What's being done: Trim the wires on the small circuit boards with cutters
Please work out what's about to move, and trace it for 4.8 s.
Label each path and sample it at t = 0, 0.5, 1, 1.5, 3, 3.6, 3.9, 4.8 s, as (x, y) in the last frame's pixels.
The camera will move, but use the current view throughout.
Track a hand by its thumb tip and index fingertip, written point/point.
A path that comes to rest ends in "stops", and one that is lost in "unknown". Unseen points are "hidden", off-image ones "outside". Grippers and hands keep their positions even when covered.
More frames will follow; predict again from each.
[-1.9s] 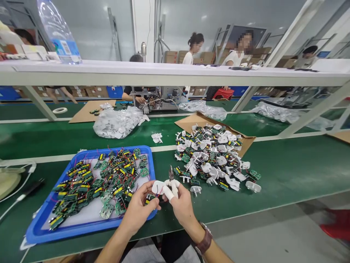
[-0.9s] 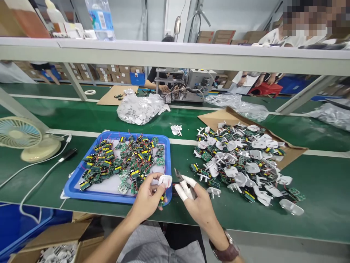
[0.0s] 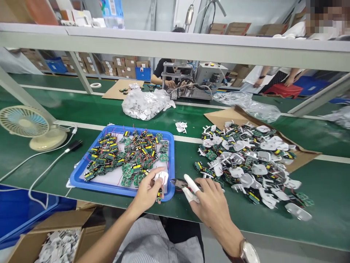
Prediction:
small metal wire cutters: (181, 184) (180, 182) (179, 182) (178, 184) (174, 179) stops
left hand: (164, 177)/(165, 168) (169, 178)/(167, 170) (168, 181)/(167, 172) (168, 182)/(169, 174) (171, 184)/(168, 170) (172, 188)/(169, 169) stops
right hand: (194, 189)/(190, 188) (193, 188)/(190, 190) (191, 186)/(187, 183) (189, 186)/(188, 184) (186, 182)/(185, 185) (187, 181)/(184, 180) (188, 180)/(190, 187) (186, 180)/(187, 185)

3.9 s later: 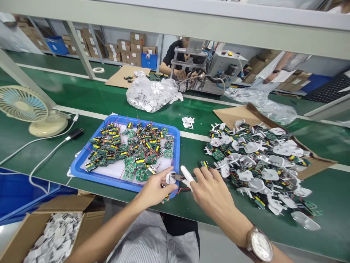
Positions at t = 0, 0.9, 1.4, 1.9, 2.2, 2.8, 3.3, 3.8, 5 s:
small metal wire cutters: (179, 178) (178, 177) (179, 178) (179, 177) (179, 178) (179, 180) (194, 186) (200, 202) (191, 201)
circuit board with white plug: (170, 180) (170, 180) (170, 180) (170, 180) (170, 180) (167, 176) (127, 136) (148, 132) hidden
left hand: (176, 185)/(172, 164) (176, 186)/(172, 166) (177, 188)/(173, 166) (178, 188)/(173, 166) (177, 188)/(172, 166) (175, 189)/(172, 163) (138, 149)/(129, 125) (153, 132)/(156, 128) (220, 157)/(224, 153)
right hand: (194, 180)/(195, 187) (192, 180)/(193, 186) (192, 180)/(192, 183) (192, 181)/(194, 184) (190, 181)/(192, 184) (188, 184)/(184, 183) (207, 191)/(201, 188) (215, 206)/(211, 210) (200, 210)/(200, 194)

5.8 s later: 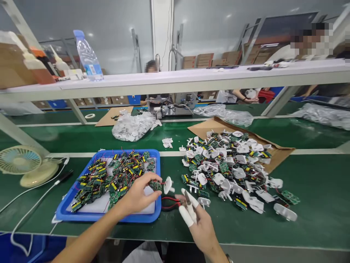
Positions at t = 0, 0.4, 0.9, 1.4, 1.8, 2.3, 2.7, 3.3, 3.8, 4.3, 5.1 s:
small metal wire cutters: (189, 202) (166, 192) (158, 198) (157, 195) (156, 200) (156, 199) (156, 200) stops
circuit board with white plug: (163, 186) (153, 198) (146, 201) (137, 200) (139, 198) (140, 200) (140, 202) (140, 202) (141, 200) (140, 200) (142, 203)
left hand: (158, 189)/(161, 180) (138, 201)/(153, 202) (142, 197)/(140, 194) (142, 196)/(140, 195) (143, 195)/(145, 187) (143, 199)/(146, 188) (144, 201)/(147, 188) (144, 200)/(147, 187) (144, 199)/(145, 186) (143, 198)/(144, 184) (141, 199)/(145, 186)
right hand: (182, 206)/(181, 189) (156, 202)/(155, 191) (146, 207)/(148, 192) (153, 203)/(154, 192) (162, 202)/(162, 201) (167, 203)/(166, 205) (163, 203)/(163, 204) (162, 204)/(163, 207) (162, 201)/(161, 198) (165, 203)/(167, 205) (166, 202)/(167, 204)

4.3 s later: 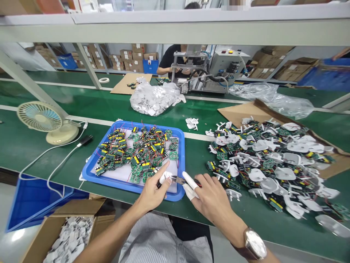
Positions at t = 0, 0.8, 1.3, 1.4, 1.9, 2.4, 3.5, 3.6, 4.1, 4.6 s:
small metal wire cutters: (180, 181) (180, 184) (180, 186) (179, 186) (187, 177) (178, 181) (179, 180) (179, 180) stops
circuit board with white plug: (165, 180) (167, 183) (168, 186) (167, 186) (162, 182) (168, 182) (169, 181) (169, 181) (169, 183) (170, 186)
left hand: (169, 179)/(168, 164) (167, 180)/(170, 166) (166, 177)/(172, 171) (166, 176)/(171, 172) (159, 169)/(164, 161) (166, 180)/(167, 163) (166, 183)/(169, 163) (167, 183)/(169, 163) (167, 183)/(170, 165) (173, 186)/(172, 168)
right hand: (191, 187)/(194, 190) (193, 187)/(193, 189) (189, 190)/(185, 187) (187, 191)/(180, 184) (188, 183)/(183, 169) (191, 186)/(190, 187) (194, 184)/(195, 187) (194, 185)/(196, 189) (193, 186)/(190, 184) (196, 191)/(194, 191)

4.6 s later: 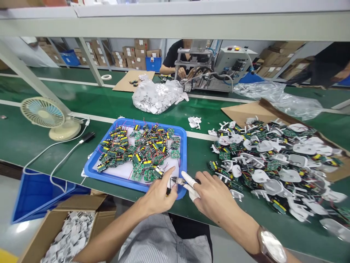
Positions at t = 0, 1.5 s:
left hand: (174, 185)/(174, 167) (167, 176)/(176, 176)
right hand: (198, 190)/(196, 190) (189, 191)/(184, 192)

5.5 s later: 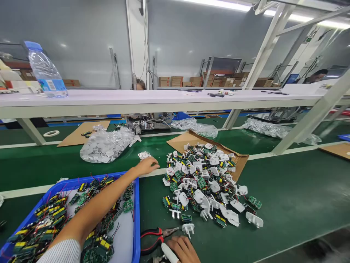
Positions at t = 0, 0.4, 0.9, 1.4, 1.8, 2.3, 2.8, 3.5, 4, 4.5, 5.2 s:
small metal wire cutters: (159, 259) (159, 249) (158, 235) (157, 216) (138, 216) (137, 216) (140, 223) (139, 231) (135, 234) (137, 232) (137, 231)
circuit board with white plug: hidden (165, 173) (153, 192) (130, 230) (122, 232) (123, 226) (123, 235) (113, 233) (116, 234) stops
left hand: (158, 167)/(157, 164) (166, 171)/(169, 166) unknown

